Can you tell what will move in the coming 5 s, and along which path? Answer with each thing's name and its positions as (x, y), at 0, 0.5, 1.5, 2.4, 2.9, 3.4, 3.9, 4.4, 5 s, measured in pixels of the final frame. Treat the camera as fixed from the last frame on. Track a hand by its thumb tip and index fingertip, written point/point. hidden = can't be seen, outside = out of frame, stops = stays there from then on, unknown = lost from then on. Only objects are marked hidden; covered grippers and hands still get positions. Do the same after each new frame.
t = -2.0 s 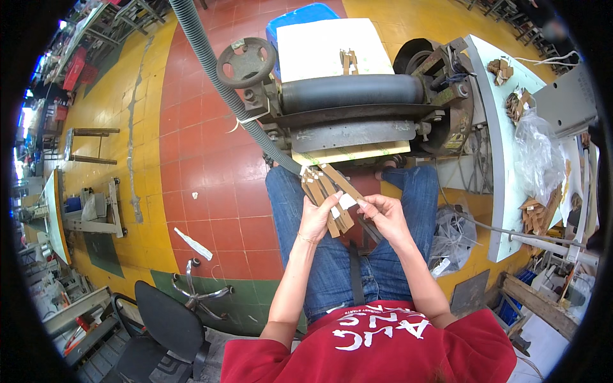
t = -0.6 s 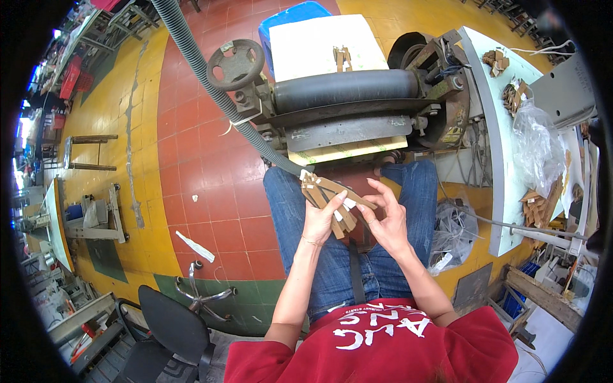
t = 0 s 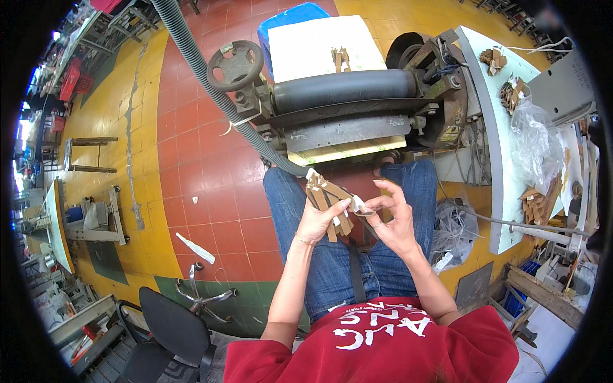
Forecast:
bundle of brown leather strips: (328, 203) (325, 199) (316, 205) (322, 202) (316, 206) (327, 197) (351, 213) (344, 221) (355, 246)
brown leather strip: (347, 196) (349, 201) (359, 134) hidden hidden hidden hidden hidden hidden
brown leather strip: hidden hidden hidden hidden hidden hidden hidden (357, 217) (379, 241)
left hand: (347, 203)/(341, 189) (347, 199)/(340, 188) (310, 190)/(321, 181) (303, 184)/(330, 174) (300, 193)/(324, 180) (318, 183)/(335, 167) (357, 208)/(353, 198) (353, 212)/(350, 208) (364, 238)/(359, 220)
right hand: (366, 211)/(377, 182) (370, 211)/(366, 193) (365, 135)/(365, 133) (366, 182)/(364, 183) (365, 128)/(371, 127) (337, 232)/(354, 217) (375, 237)/(379, 235) (480, 194)/(492, 184) (420, 255)/(417, 242)

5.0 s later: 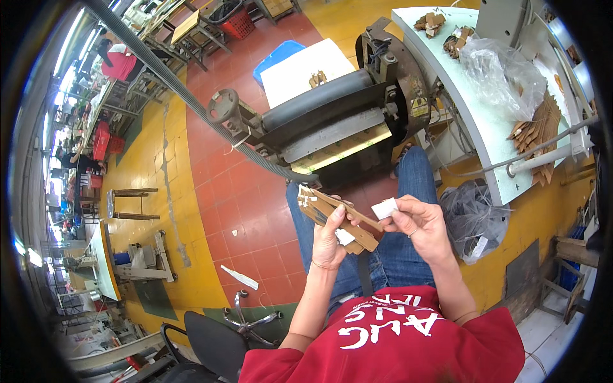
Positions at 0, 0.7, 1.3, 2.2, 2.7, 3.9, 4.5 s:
bundle of brown leather strips: (335, 220) (339, 221) (331, 225) (340, 224) (335, 221) (315, 212) (320, 197)
brown leather strip: (352, 211) (359, 213) (358, 214) (365, 217) (363, 217) hidden hidden
small white tape piece: (384, 208) (379, 213) (373, 217) (379, 215) (372, 214) hidden hidden
left hand: (339, 210)/(336, 198) (352, 212)/(351, 205) (358, 219)/(346, 211) (363, 220)/(356, 212) (360, 215)/(350, 208) (307, 203)/(314, 190) (316, 186)/(328, 168)
right hand: (395, 216)/(388, 203) (382, 223)/(384, 213) (376, 230)/(380, 221) (384, 222)/(383, 210) (377, 232)/(378, 202) (348, 143)/(373, 135) (348, 195)/(350, 190)

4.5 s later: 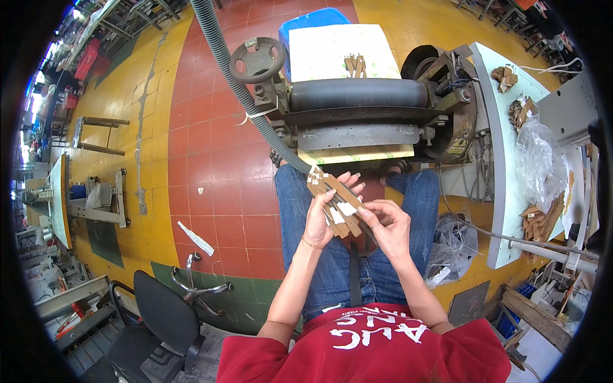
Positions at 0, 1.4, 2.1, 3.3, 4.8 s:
bundle of brown leather strips: (332, 203) (342, 207) (343, 209) (344, 206) (331, 199)
brown leather strip: (345, 194) (363, 211) (364, 213) (364, 210) (347, 191)
left hand: (333, 191)/(348, 173) (355, 203)/(352, 198) (356, 205)/(354, 202) (361, 208)/(356, 202) (347, 194)/(348, 180)

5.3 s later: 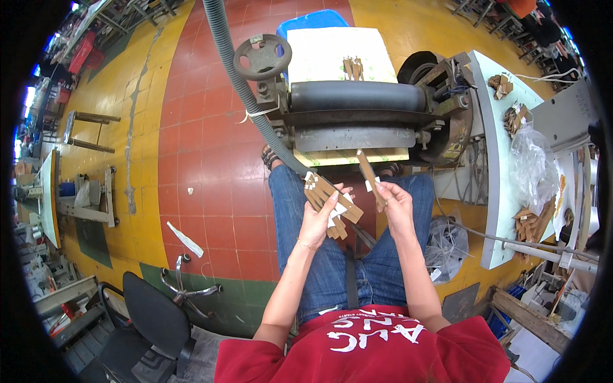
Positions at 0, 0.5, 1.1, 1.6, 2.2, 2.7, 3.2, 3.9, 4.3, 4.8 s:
brown leather strip: (370, 178) (372, 73) hidden hidden hidden hidden hidden hidden hidden hidden
brown leather strip: hidden (336, 199) (346, 205) (344, 196) (374, 129) hidden hidden hidden hidden hidden
brown leather strip: hidden hidden hidden hidden hidden (346, 193) (346, 188) (350, 188) (363, 178) hidden
left hand: (337, 194)/(340, 185) (325, 195)/(334, 182) (344, 200)/(350, 193) (347, 200)/(344, 188) (312, 194)/(325, 182) (337, 186)/(338, 174) (345, 202)/(344, 196) (349, 201)/(350, 195) (335, 182)/(346, 179) (309, 186)/(331, 173)
right hand: (379, 185)/(375, 186) (373, 169)/(392, 155) (360, 205)/(361, 205) (356, 210)/(354, 208) (377, 131)/(381, 133) (351, 207)/(348, 203) (361, 202)/(355, 194) (360, 204)/(356, 200) (369, 188)/(363, 189) (351, 196)/(360, 185)

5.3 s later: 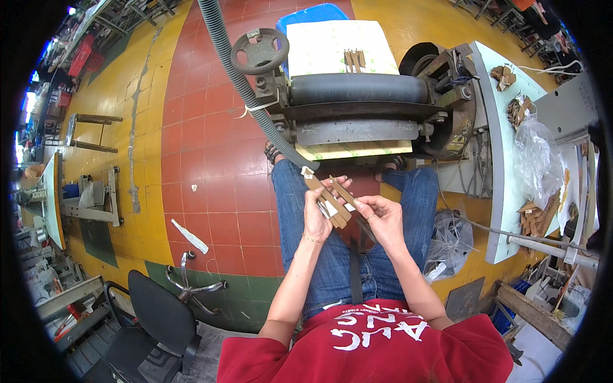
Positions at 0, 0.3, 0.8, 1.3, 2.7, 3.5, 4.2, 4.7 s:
brown leather strip: (345, 194) (353, 199) (352, 195) (378, 153) hidden hidden hidden hidden
left hand: (323, 187)/(337, 180) (348, 193)/(346, 193) (356, 199)/(350, 196) (317, 172)/(334, 168) (349, 190)/(348, 185) (356, 191)/(356, 191) (318, 180)/(337, 168) (342, 178)/(351, 172)
right hand: (359, 205)/(358, 201) (365, 203)/(362, 199) (365, 202)/(360, 200) (380, 159)/(377, 157) (362, 194)/(361, 183) (364, 194)/(361, 189) (358, 180)/(375, 163) (354, 203)/(358, 200)

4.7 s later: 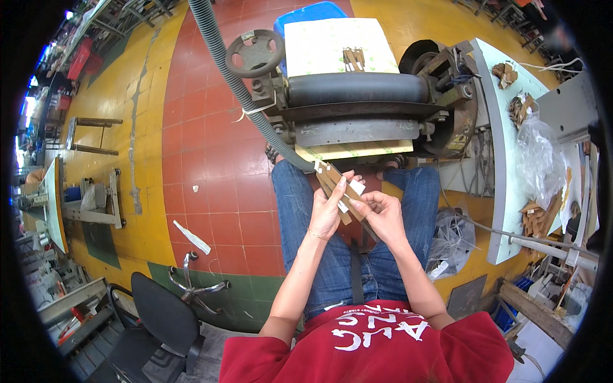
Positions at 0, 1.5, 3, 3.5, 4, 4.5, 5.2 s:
bundle of brown leather strips: (332, 192) (339, 200) (335, 188) (309, 184) (325, 187) (335, 190) (335, 181)
brown leather strip: (347, 189) (358, 192) (354, 175) hidden hidden hidden hidden
left hand: (342, 179)/(351, 172) (353, 192)/(354, 192) (345, 181)/(352, 180) (312, 173)/(318, 172) (344, 182)/(344, 185) (358, 192)/(355, 196) (356, 181)/(354, 180)
right hand: (354, 204)/(358, 201) (361, 198)/(359, 196) (365, 185)/(362, 185) (369, 199)/(366, 201) (369, 198)/(368, 199) (370, 196)/(369, 201) (373, 191)/(369, 194)

